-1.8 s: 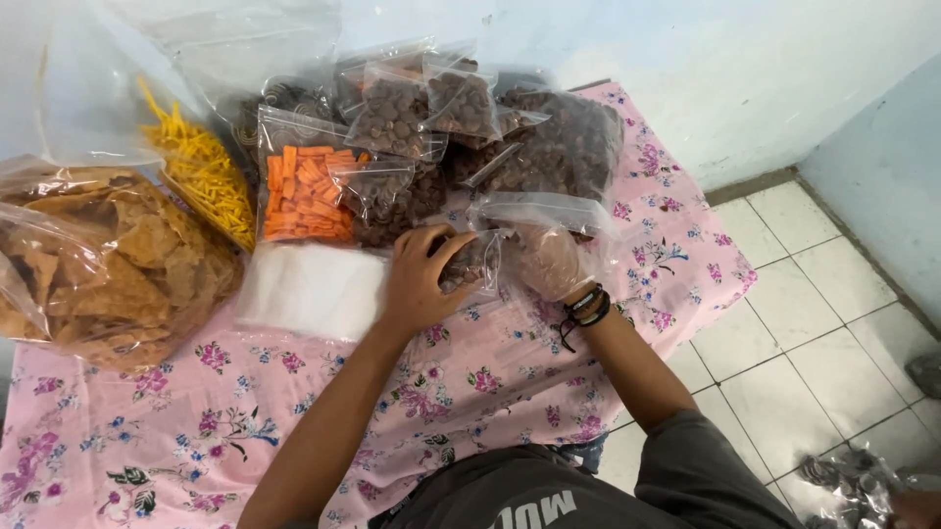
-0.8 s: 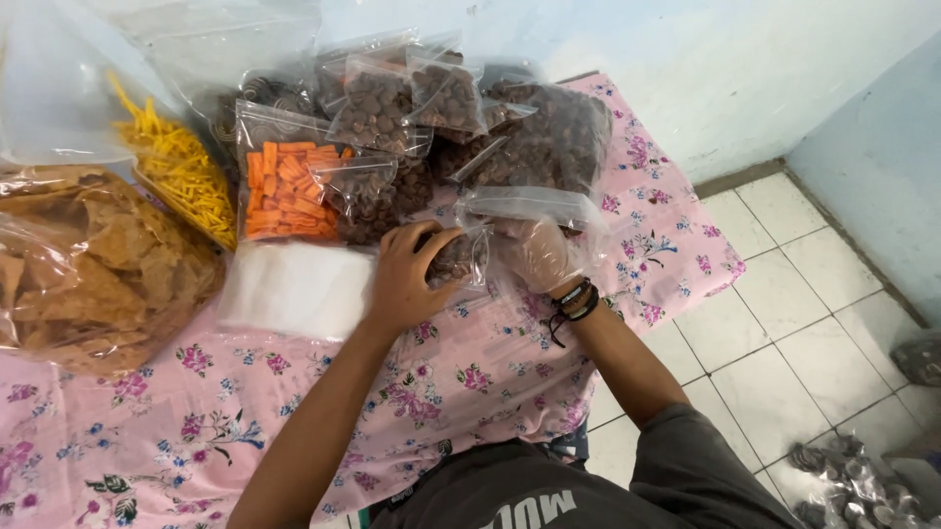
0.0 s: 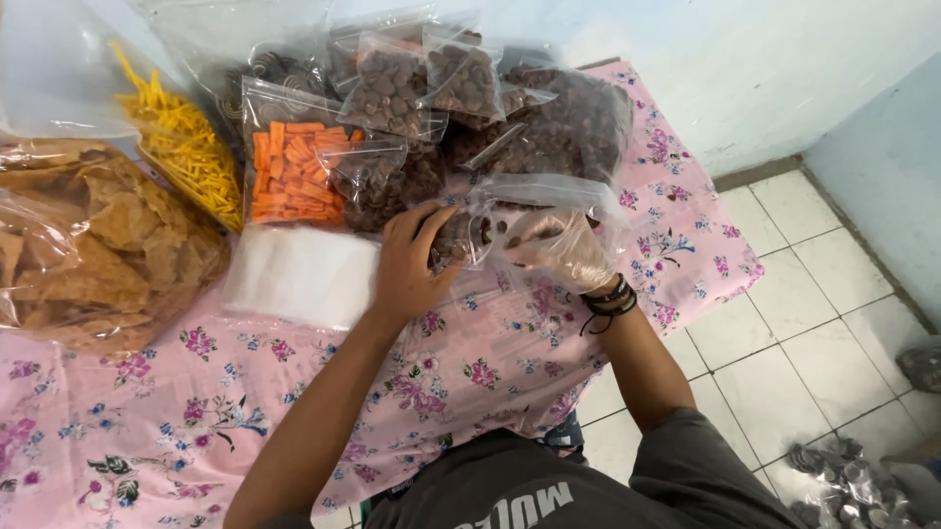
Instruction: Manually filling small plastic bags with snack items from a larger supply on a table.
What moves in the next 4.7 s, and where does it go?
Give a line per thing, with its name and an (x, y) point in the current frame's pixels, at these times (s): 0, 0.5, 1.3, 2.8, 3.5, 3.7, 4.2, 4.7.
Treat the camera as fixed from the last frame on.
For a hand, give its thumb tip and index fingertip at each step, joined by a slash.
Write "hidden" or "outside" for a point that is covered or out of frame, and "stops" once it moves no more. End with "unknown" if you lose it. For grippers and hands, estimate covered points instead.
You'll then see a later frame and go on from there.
small clear zip bag of brown snacks: (456, 240) (458, 245) (435, 226) (446, 239) (442, 232) (451, 234) (442, 232) (448, 224)
left hand: (465, 249)/(456, 207) (474, 255)/(465, 213) (449, 242)/(421, 192) (476, 266)/(436, 211) (467, 253)/(430, 207) (475, 252)/(441, 206) (459, 245)/(434, 200) (453, 250)/(431, 200)
right hand: (499, 257)/(518, 249) (485, 249)/(484, 234) (497, 235)/(495, 225) (483, 207)/(472, 193) (501, 238)/(502, 216) (518, 231)/(523, 236) (505, 214)/(506, 209) (513, 225)/(510, 221)

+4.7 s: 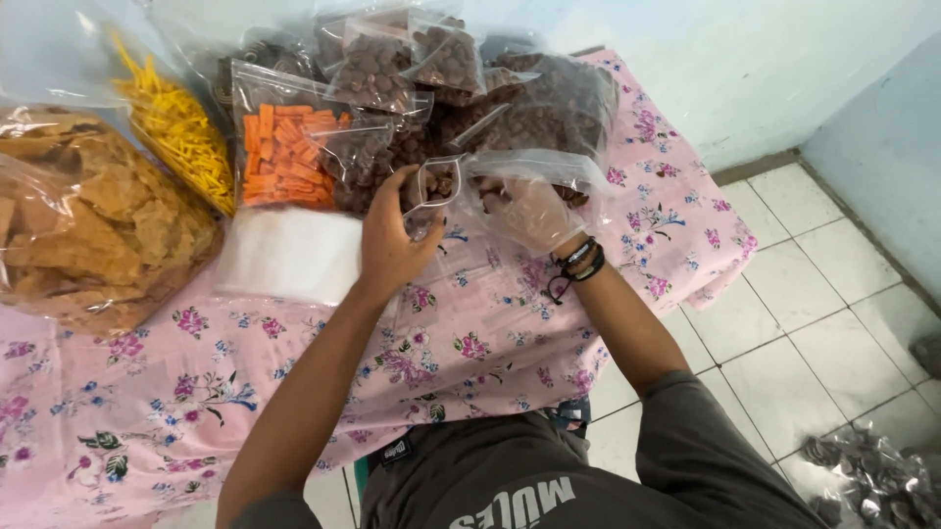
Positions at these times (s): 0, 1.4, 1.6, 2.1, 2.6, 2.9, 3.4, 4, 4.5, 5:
small clear zip bag of brown snacks: (432, 193) (448, 208) (450, 208) (449, 207) (449, 211) (432, 203) (429, 219) (437, 209) stops
left hand: (438, 219)/(415, 168) (456, 230)/(439, 192) (454, 229)/(441, 192) (452, 228)/(439, 192) (465, 231)/(440, 192) (462, 224)/(422, 175) (431, 207)/(420, 177) (458, 219)/(435, 178) (465, 230)/(427, 173) (465, 234)/(431, 171)
right hand: (500, 201)/(497, 196) (485, 194)/(484, 184) (487, 199)/(481, 189) (490, 196)/(477, 183) (487, 205)/(475, 190) (512, 172)/(503, 157) (512, 184)/(497, 168) (496, 200)/(493, 140) (474, 188)/(466, 184) (467, 176)/(479, 182)

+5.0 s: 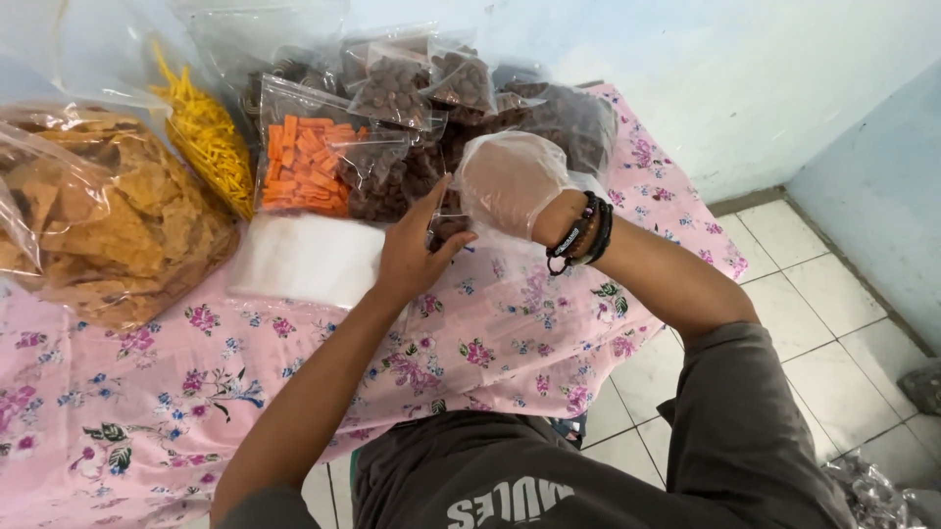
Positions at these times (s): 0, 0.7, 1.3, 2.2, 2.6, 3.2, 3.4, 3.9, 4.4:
small clear zip bag of brown snacks: (451, 217) (449, 224) (434, 223) (433, 222) (439, 224) (434, 236) (431, 238) stops
left hand: (475, 235)/(445, 176) (480, 239)/(442, 178) (473, 229)/(431, 178) (460, 222)/(422, 163) (448, 208)/(435, 178) (437, 198)/(429, 190) (431, 196)/(430, 193) (447, 205)/(435, 200) (442, 199)/(436, 201)
right hand: (475, 186)/(485, 193) (463, 217)/(451, 224) (440, 219)/(452, 211) (423, 206)/(420, 209) (435, 170)/(436, 153) (445, 191)/(449, 189) (445, 192)/(453, 193) (451, 194)/(452, 190) (442, 196)/(442, 199)

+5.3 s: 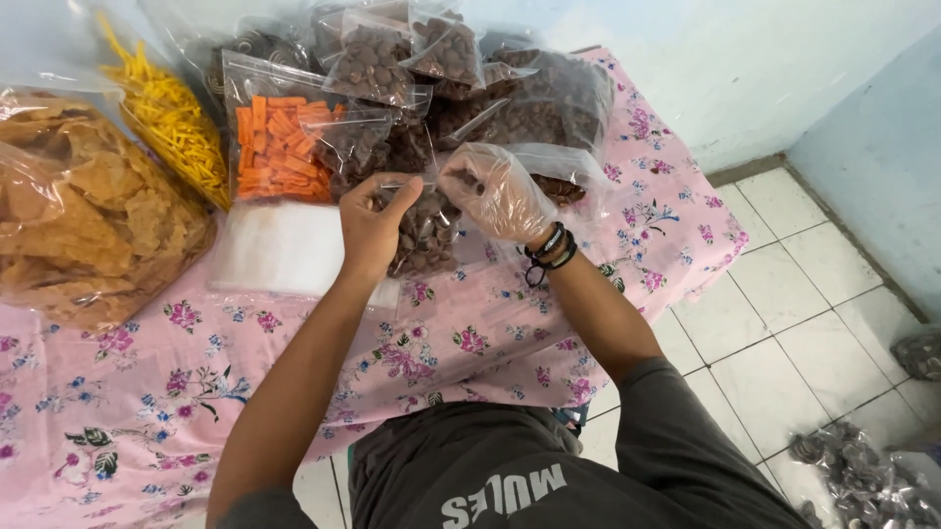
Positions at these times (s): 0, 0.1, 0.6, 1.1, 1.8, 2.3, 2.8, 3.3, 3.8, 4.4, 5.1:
small clear zip bag of brown snacks: (422, 231) (421, 233) (424, 233) (434, 230) (436, 234) (444, 235) (450, 240) (455, 244) (474, 257) (445, 109) (393, 1)
left hand: (419, 179)/(418, 179) (421, 181)/(417, 180) (423, 181)/(423, 181) (423, 183)/(416, 185) (419, 183)/(418, 187) (432, 187)/(432, 192) (438, 193)/(440, 196) (456, 201)/(458, 202) (483, 231)/(480, 230) (417, 60)/(416, 61) (361, 30)/(323, 4)
right hand: (454, 173)/(449, 174) (442, 187)/(447, 183) (435, 186)/(439, 187) (441, 186)/(447, 186) (430, 199)/(438, 191) (446, 204)/(447, 196) (491, 211)/(492, 207) (469, 215)/(473, 204) (501, 235)/(505, 234) (553, 238)/(546, 233) (511, 273)/(521, 257)

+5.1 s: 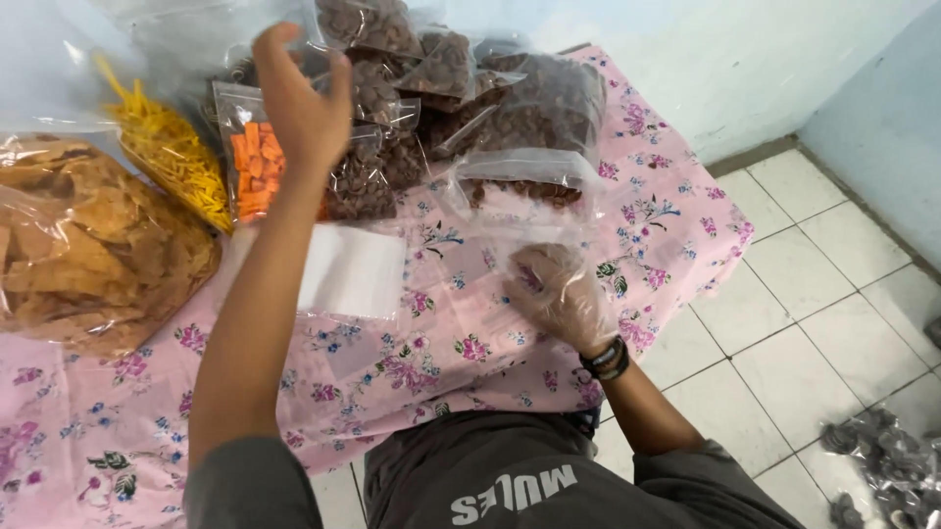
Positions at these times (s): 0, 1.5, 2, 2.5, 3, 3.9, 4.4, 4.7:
small clear zip bag: hidden (517, 239) (500, 173) (454, 221) (439, 231) stops
left hand: (338, 51)/(299, 29) (467, 246)/(464, 231) (465, 237)/(457, 222) (478, 246)/(458, 242) (467, 244)/(448, 244) (500, 282)/(495, 228) (492, 279)/(460, 198) (472, 276)/(452, 194)
right hand: (503, 279)/(513, 262) (498, 276)/(503, 273) (472, 241)/(483, 210) (475, 244)/(481, 237) (495, 238)/(479, 230) (475, 244)/(478, 227) (483, 225)/(488, 219) (504, 201)/(521, 201)

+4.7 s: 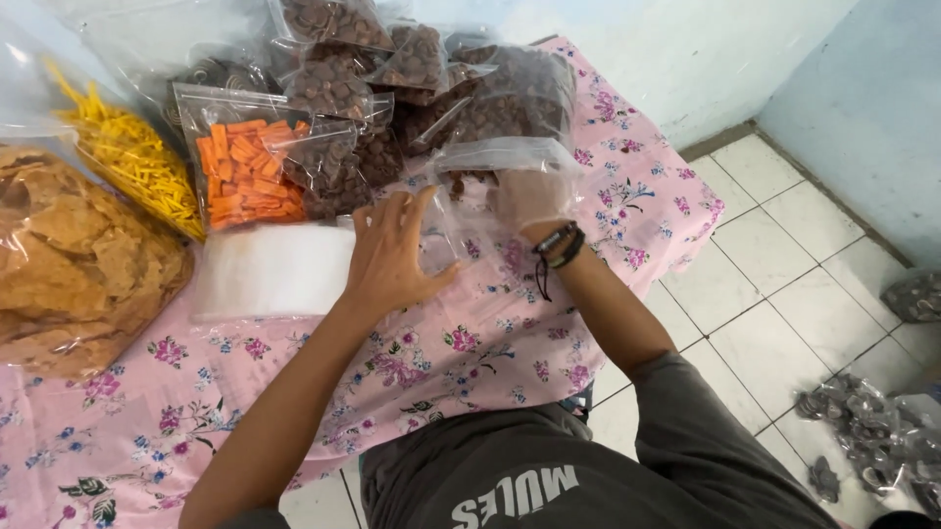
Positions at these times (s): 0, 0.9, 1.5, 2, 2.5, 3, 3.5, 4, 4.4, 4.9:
left hand: (457, 268)/(433, 187) (450, 244)/(431, 193) stops
right hand: (483, 194)/(500, 194) (461, 196)/(460, 182) (466, 219)/(442, 198) (451, 205)/(449, 189) (461, 192)/(454, 186) (450, 195)/(456, 178) (441, 208)/(453, 189) (452, 200)/(448, 183) (460, 208)/(440, 187) (460, 203)/(449, 183)

